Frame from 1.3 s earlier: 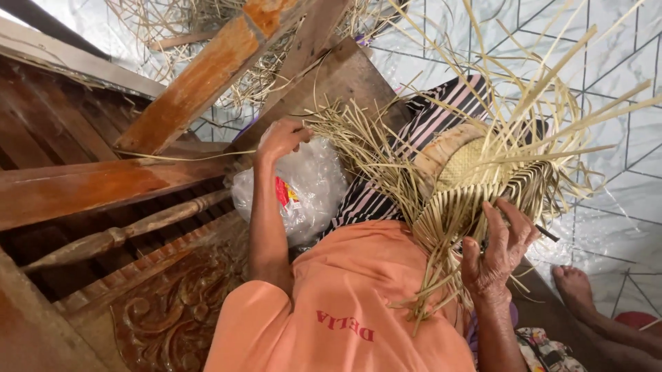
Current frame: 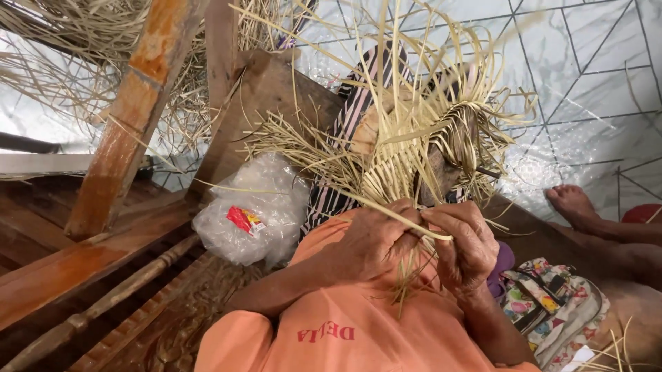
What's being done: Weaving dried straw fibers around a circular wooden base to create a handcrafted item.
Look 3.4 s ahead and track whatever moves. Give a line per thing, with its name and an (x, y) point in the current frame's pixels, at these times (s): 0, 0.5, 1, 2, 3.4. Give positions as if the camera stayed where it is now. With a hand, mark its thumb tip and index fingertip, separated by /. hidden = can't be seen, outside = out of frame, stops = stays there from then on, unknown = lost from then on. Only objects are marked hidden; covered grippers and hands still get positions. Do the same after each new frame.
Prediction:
long single straw strand: (362, 202) (444, 207) (399, 165) (425, 184) (253, 219)
left hand: (424, 234)/(421, 231) (397, 221)/(385, 225) (291, 170)/(279, 182) (281, 151)/(269, 163) (390, 150)/(381, 160)
right hand: (438, 234)/(424, 213) (583, 167)/(554, 174) (629, 140)/(602, 156) (660, 198)/(631, 191) (401, 226)/(400, 220)

